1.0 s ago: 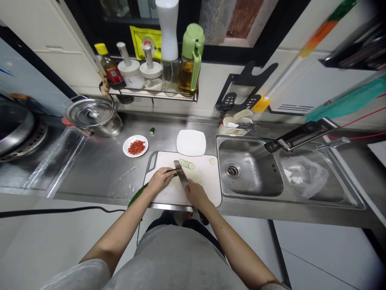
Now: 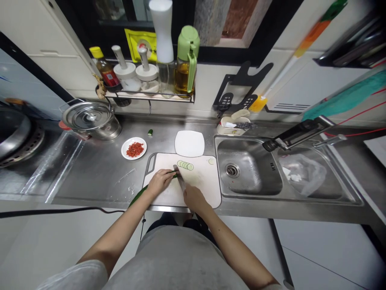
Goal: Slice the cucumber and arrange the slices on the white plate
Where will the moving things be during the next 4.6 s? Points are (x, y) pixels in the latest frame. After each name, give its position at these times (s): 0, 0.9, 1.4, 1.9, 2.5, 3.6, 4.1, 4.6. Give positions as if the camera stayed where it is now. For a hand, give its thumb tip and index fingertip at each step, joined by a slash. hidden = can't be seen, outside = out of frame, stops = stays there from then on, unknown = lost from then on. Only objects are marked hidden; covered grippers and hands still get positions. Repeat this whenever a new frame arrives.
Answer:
kitchen knife with black handle: (184, 189) (183, 191) (182, 190) (182, 190) (191, 188) (215, 196) (216, 195) (202, 188)
round cucumber slice: hidden hidden hidden hidden hidden (192, 169) (186, 166) (180, 164)
left hand: (172, 177)/(176, 173) (172, 177)/(176, 174) (172, 177)/(176, 173) (172, 177)/(176, 173) (169, 172)/(170, 164) (192, 169)/(194, 168) (193, 166)/(192, 166) (170, 170)/(172, 168)
right hand: (186, 191)/(184, 190) (186, 193)/(184, 191) (185, 192)/(183, 191) (184, 194)/(182, 191) (193, 191)/(192, 187) (220, 201)/(217, 191) (220, 202)/(218, 191) (204, 190)/(203, 192)

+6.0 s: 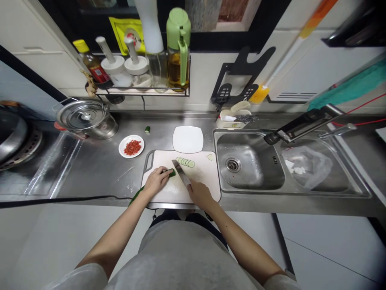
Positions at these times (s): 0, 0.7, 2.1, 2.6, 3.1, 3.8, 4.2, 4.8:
kitchen knife with black handle: (188, 183) (184, 185) (183, 188) (182, 187) (180, 187) (201, 180) (209, 186) (215, 187)
round cucumber slice: hidden hidden hidden hidden hidden (181, 170) (187, 175) (194, 163)
left hand: (168, 176)/(174, 171) (166, 175)/(173, 171) (166, 175)/(174, 171) (166, 175)/(173, 171) (166, 175)/(174, 170) (174, 166)/(176, 161) (186, 174)/(187, 172) (194, 163)/(197, 163)
right hand: (189, 185)/(190, 185) (185, 186)/(184, 185) (184, 192)/(183, 190) (183, 191)/(182, 189) (182, 191)/(181, 189) (203, 186)/(201, 176) (210, 190)/(207, 179) (217, 192)/(215, 182)

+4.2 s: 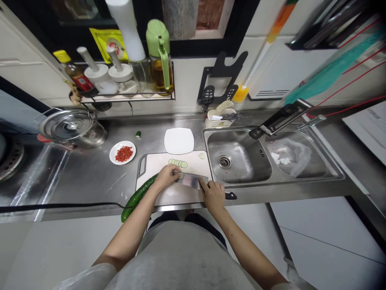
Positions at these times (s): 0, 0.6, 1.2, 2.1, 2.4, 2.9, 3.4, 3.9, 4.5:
kitchen knife with black handle: (202, 184) (208, 184) (210, 183) (184, 185) (181, 187) (181, 188) (180, 188) stops
round cucumber slice: (180, 175) (187, 163) (180, 162) (170, 162) stops
left hand: (180, 174)/(180, 172) (187, 163)/(189, 163) (186, 160)/(187, 161) (162, 176)/(166, 172) stops
right hand: (204, 187)/(200, 177) (211, 189)/(208, 179) (213, 187)/(211, 178) (185, 186)/(185, 185) (182, 188)/(182, 189) (182, 189)/(182, 190) (181, 189)/(181, 190) (179, 190)/(179, 190) (179, 192)/(178, 191)

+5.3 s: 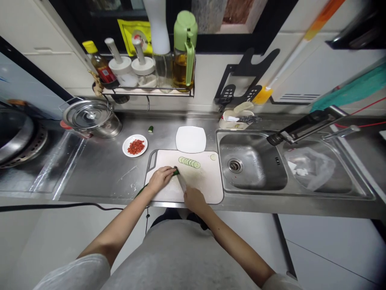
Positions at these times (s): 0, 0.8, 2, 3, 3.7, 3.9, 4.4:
kitchen knife with black handle: (185, 188) (203, 181) (210, 185) (206, 182) (207, 187) (207, 188) (216, 188)
long green cucumber: (151, 183) (152, 184) (147, 164) stops
round cucumber slice: hidden (182, 171) (190, 174) (186, 174) (185, 181) (185, 183) (180, 176)
left hand: (172, 174)/(177, 170) (169, 162)/(171, 157) (155, 161)/(154, 151) (165, 158)/(161, 149) (184, 182)/(186, 178) (184, 183)/(186, 181) (178, 174)/(178, 174)
right hand: (186, 192)/(186, 190) (206, 187)/(203, 179) (213, 190)/(210, 180) (210, 188)/(206, 178) (209, 192)/(206, 181) (210, 193)/(206, 182) (219, 193)/(216, 183)

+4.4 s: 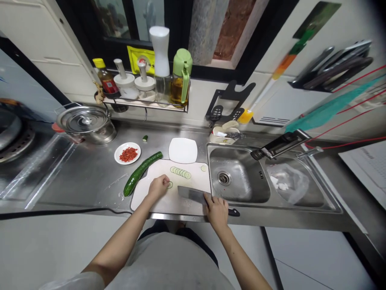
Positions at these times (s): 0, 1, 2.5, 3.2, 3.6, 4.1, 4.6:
kitchen knife with black handle: (205, 198) (187, 201) (186, 201) (186, 200) (188, 202) (194, 207) (192, 203)
round cucumber slice: (170, 184) (170, 186) (170, 186) (170, 186) (170, 186) (172, 186) (153, 189)
left hand: (168, 183)/(169, 182) (165, 184)/(168, 181) (165, 184)/(169, 181) (165, 184)/(169, 181) (165, 184)/(168, 181) (168, 185)/(169, 183) (151, 188)/(152, 186)
right hand: (207, 203)/(204, 193) (190, 205)/(189, 204) (191, 205)/(188, 202) (190, 204)/(187, 201) (195, 209)/(191, 206) (198, 211)/(196, 208) (196, 207)/(194, 206)

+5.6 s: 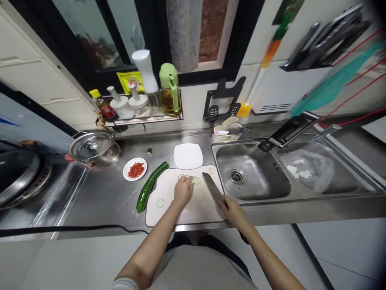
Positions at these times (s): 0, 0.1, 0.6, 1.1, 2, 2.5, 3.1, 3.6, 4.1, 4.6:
kitchen knife with black handle: (220, 197) (220, 197) (221, 199) (202, 208) (194, 210) (193, 208) (192, 208) (198, 212) (211, 211) (208, 212)
round cucumber slice: (197, 181) (197, 181) (193, 183) (177, 196) (176, 197) (176, 197) (176, 197) (176, 197) (177, 196) (164, 203)
left hand: (192, 183)/(192, 177) (195, 181)/(196, 176) (192, 183)/(194, 182) (173, 195)/(175, 193) (173, 197)/(174, 193) (173, 197)/(174, 193) (173, 197)/(174, 193) (173, 195)/(173, 194) (174, 196)/(174, 196) (162, 202)/(163, 201)
right hand: (220, 201)/(220, 198) (221, 201)/(221, 199) (222, 201)/(222, 199) (204, 211)/(204, 209) (197, 212)/(196, 209) (198, 212)/(195, 209) (200, 213)/(196, 210) (206, 220)/(202, 215) (216, 216)/(215, 215) (212, 216)/(212, 216)

